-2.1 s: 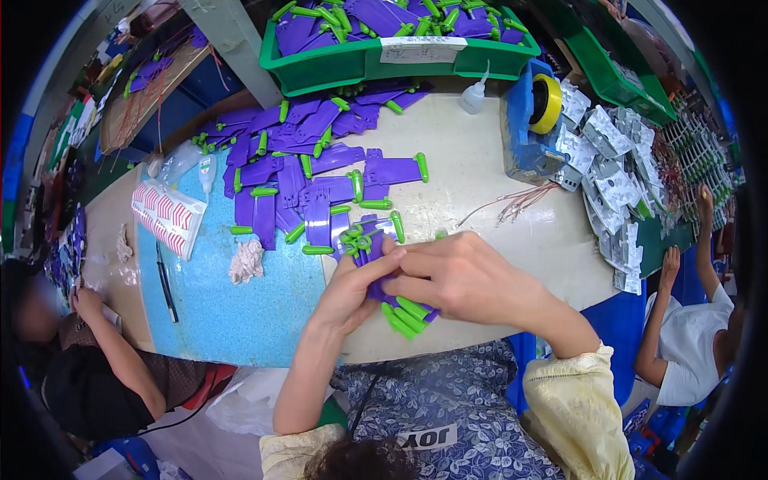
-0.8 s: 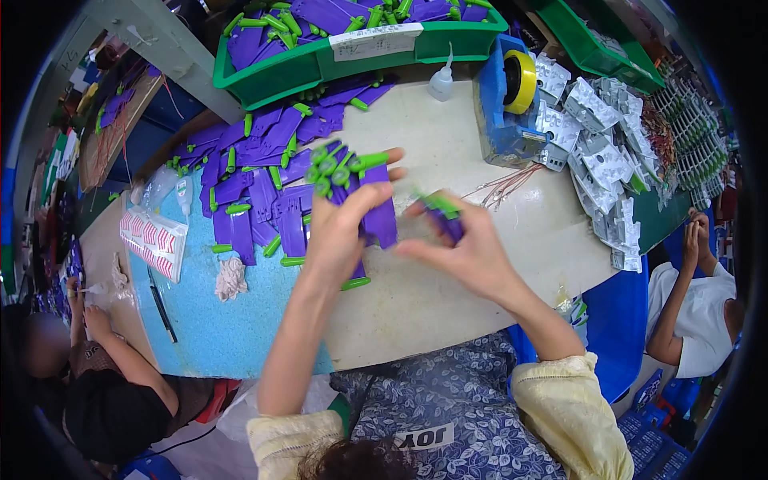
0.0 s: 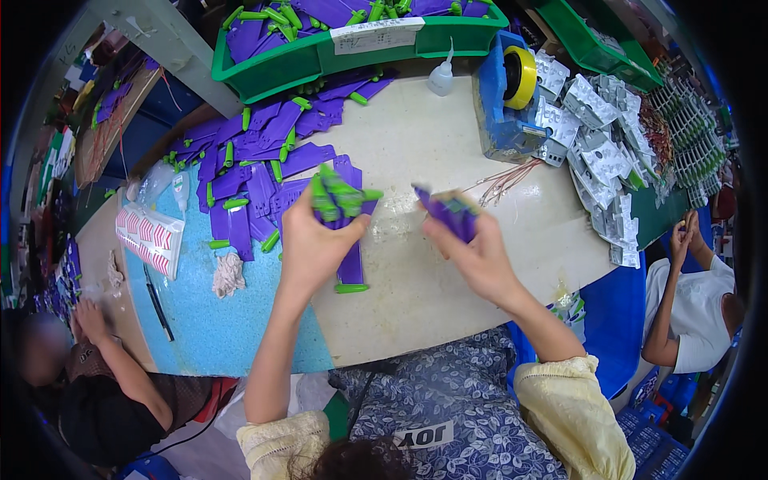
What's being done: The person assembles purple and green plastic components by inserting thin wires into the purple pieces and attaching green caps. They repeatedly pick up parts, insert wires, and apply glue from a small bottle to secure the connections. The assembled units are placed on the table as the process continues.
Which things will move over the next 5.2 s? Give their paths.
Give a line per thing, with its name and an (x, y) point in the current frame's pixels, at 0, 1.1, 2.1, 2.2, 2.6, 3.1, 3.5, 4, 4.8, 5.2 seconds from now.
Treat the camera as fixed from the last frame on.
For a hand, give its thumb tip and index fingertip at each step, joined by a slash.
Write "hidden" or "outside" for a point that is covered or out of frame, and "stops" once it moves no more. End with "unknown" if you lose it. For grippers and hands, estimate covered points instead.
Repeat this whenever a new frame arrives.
bunch of large purple wings with green tips: (340, 202) (374, 286) (442, 277) stops
bunch of small purple fins with green tips: (450, 216) (525, 231) (529, 214) stops
purple wing with green tip: hidden hidden hidden hidden hidden hidden hidden hidden (441, 215) (427, 229)
left hand: (355, 222)/(341, 192) (390, 272)/(395, 249) (329, 277)/(327, 250) (318, 263)/(311, 234) (329, 241)/(309, 220) (337, 224)/(339, 213) (303, 237)/(314, 229) (393, 214)/(417, 221) (457, 234)/(497, 257) (417, 239)/(429, 227)
right hand: (414, 231)/(422, 220) (521, 235)/(520, 209) (349, 234)/(343, 222) (348, 289)/(341, 276) (358, 258)/(344, 231) (367, 239)/(358, 226) (375, 147)/(388, 139) (449, 261)/(436, 224) (458, 224)/(447, 213) (435, 187)/(433, 179)

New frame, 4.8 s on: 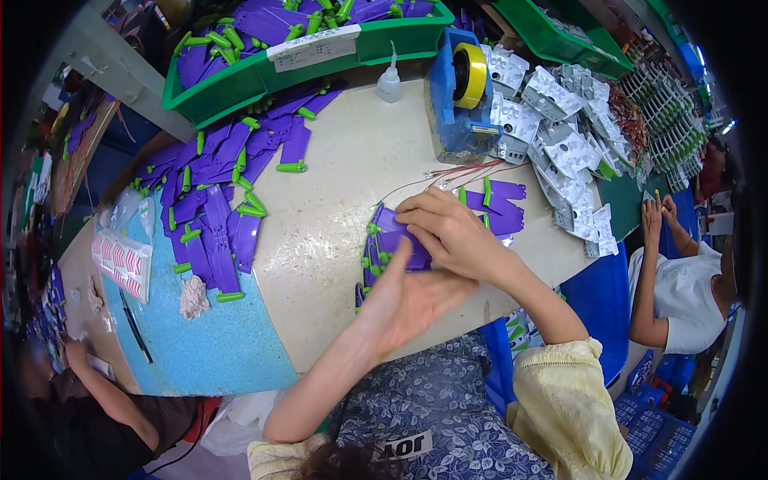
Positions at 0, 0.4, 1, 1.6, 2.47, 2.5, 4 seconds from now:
purple wing with green tip: (396, 226) (379, 242) (359, 210) (352, 200) (362, 188) (367, 184) (359, 190)
thin red wire with LED: hidden (405, 187) (429, 176) (417, 175) (405, 166) (411, 160) (380, 165)
left hand: (412, 244)/(458, 265) (371, 252)/(383, 239) (367, 233)/(352, 179) (372, 234)/(358, 194) (368, 235)/(357, 213) (367, 236)/(356, 213) (366, 225)/(355, 169)
right hand: (414, 233)/(402, 222) (385, 197)/(382, 190) (362, 211)/(363, 206) (378, 226)/(369, 221) (465, 130)/(471, 126) (479, 120)/(486, 130) (386, 182)/(386, 174)

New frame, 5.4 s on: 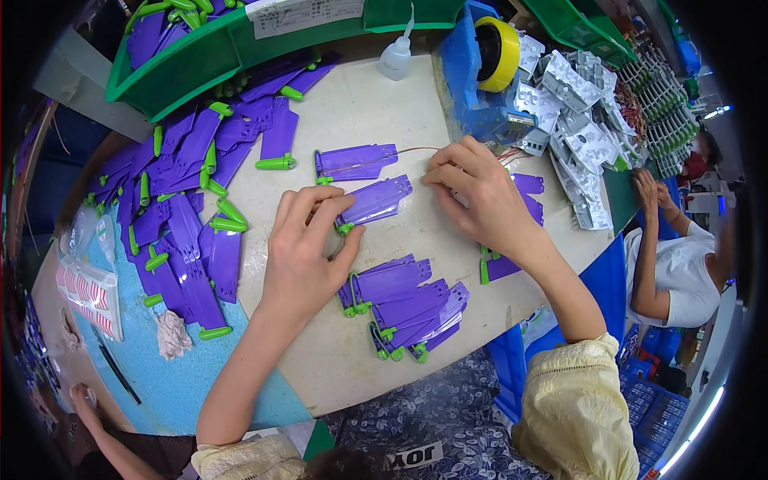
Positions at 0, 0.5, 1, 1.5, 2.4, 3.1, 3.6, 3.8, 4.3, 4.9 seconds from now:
purple wing with green tip: (373, 202) (353, 217) (356, 212) (360, 192) (367, 190) (359, 189) (347, 162) stops
purple wing with green tip: hidden hidden hidden hidden hidden hidden (374, 220) (363, 237) (365, 222) (378, 202)
thin red wire with LED: hidden (455, 190) (457, 182) (387, 165) (415, 150) (419, 150) (414, 144) stops
thin red wire with LED: hidden hidden hidden hidden hidden hidden (454, 191) (459, 194) (453, 185) (403, 174)
left hand: (352, 233)/(350, 205) (359, 242)/(344, 185) (369, 243)/(345, 191) (366, 239)/(340, 226) (358, 244)/(344, 213) (352, 230)/(356, 195) (351, 256)/(354, 219) (366, 252)/(354, 200) (378, 251)/(358, 211) (378, 254)/(357, 234)
right hand: (445, 191)/(439, 184) (370, 226)/(376, 214) (381, 231)/(365, 221) (380, 194)/(388, 192) (502, 142)/(510, 162) (460, 168)/(459, 161) (415, 209)/(424, 197) (369, 233)/(371, 220) (382, 233)/(373, 226) (394, 198)/(399, 193)

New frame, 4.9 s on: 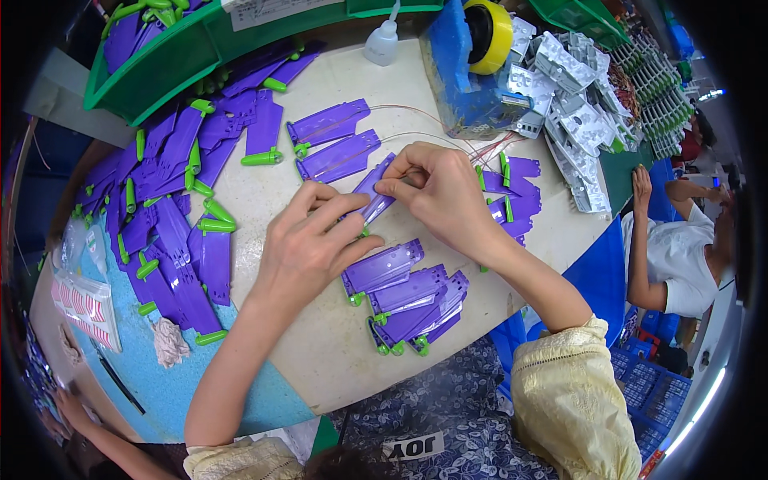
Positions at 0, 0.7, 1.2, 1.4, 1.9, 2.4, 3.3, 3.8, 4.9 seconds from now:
purple wing with green tip: (373, 192) (381, 182) (371, 184) (374, 177) (359, 164) stops
purple wing with green tip: hidden hidden hidden hidden (384, 210) (375, 228) (389, 199) (382, 194) (382, 192)
thin red wire with LED: (398, 162) (428, 150) (427, 153) (430, 156) (413, 137) stops
thin red wire with LED: hidden hidden hidden hidden (442, 165) (459, 177) (442, 160) (432, 150) (428, 146)
left hand: (375, 245)/(353, 226) (371, 241)/(359, 204) (370, 234)/(366, 206) (368, 226)/(367, 195) (356, 246)/(361, 210) (380, 249)/(361, 196) (390, 257)/(361, 240) (381, 253)/(357, 229) (377, 243)/(363, 229)
right hand: (389, 187)/(395, 181) (496, 126)/(505, 147) (393, 207)/(383, 193) (477, 160)/(471, 152) (441, 166)/(445, 153) (388, 243)/(385, 236) (457, 149)/(457, 138) (497, 123)/(507, 142) (395, 221)/(379, 211)

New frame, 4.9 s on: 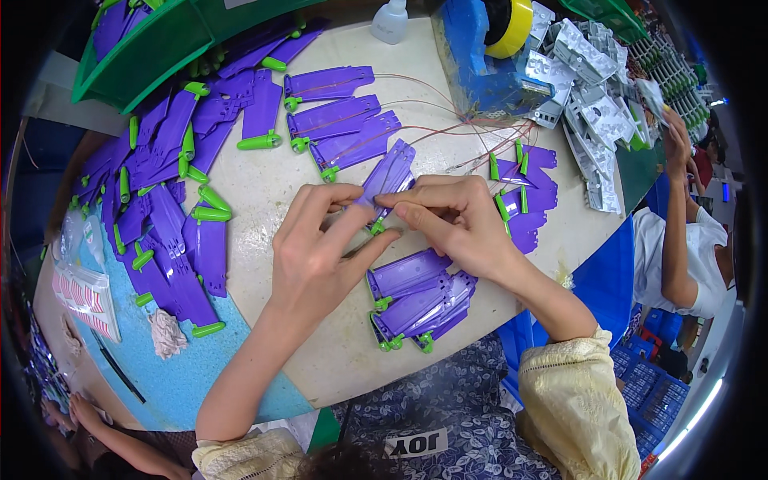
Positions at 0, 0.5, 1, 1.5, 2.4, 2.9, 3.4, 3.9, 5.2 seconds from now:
purple wing with green tip: (388, 180) (384, 181) (389, 179) (359, 150) stops
purple wing with green tip: hidden hidden hidden (396, 214) (387, 199) (398, 195) (392, 195) (392, 198) (363, 167)
thin red wire with LED: (438, 132) (420, 146) (430, 141) (429, 124) stops
thin red wire with LED: hidden hidden hidden (428, 197) (419, 166) (429, 151) (440, 133) (438, 131) (435, 129)
left hand: (381, 234)/(366, 219) (380, 232)/(377, 207) (378, 222)/(389, 174) (371, 248)/(379, 207) (385, 251)/(367, 234) (388, 251)/(368, 234) (383, 247)/(373, 217) (393, 244)/(388, 175) (369, 253)/(368, 206)
right hand: (401, 211)/(384, 200) (421, 154)/(419, 140) (443, 149)/(444, 142) (434, 214)/(445, 207) (414, 190)/(422, 187) (454, 147)/(460, 135) (518, 99)/(521, 115) (414, 233)/(392, 220) (405, 230)/(403, 221)

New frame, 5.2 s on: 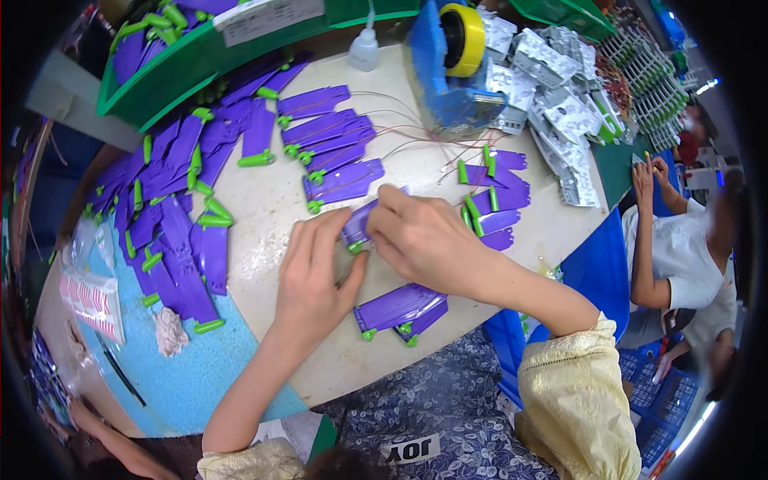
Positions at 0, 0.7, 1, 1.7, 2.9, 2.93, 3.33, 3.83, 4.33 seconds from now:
purple wing with green tip: (362, 223) (359, 229) (358, 229) (366, 209) (368, 203) (367, 203) (343, 198) stops
purple wing with green tip: hidden hidden hidden hidden hidden hidden (394, 302) (380, 231) (369, 240)
thin red wire with LED: (446, 174) (435, 178) (438, 179) (393, 181) (419, 158) (418, 158) (409, 164) stops
thin red wire with LED: hidden hidden hidden hidden hidden hidden (453, 205) (443, 199) (381, 249)
left hand: (353, 257)/(349, 212) (363, 252)/(350, 212) (363, 253)/(350, 211) (370, 253)/(354, 238) (369, 252)/(363, 217) (367, 251)/(363, 220) (365, 319)/(381, 295) (362, 258)/(366, 225) (372, 262)/(354, 212)
right hand: (382, 232)/(380, 224) (373, 233)/(375, 223) (374, 239)/(370, 231) (389, 206)/(395, 204) (389, 229)/(375, 214) (394, 223)/(380, 208) (451, 166)/(444, 162) (455, 201)/(456, 191) (378, 252)/(374, 246)

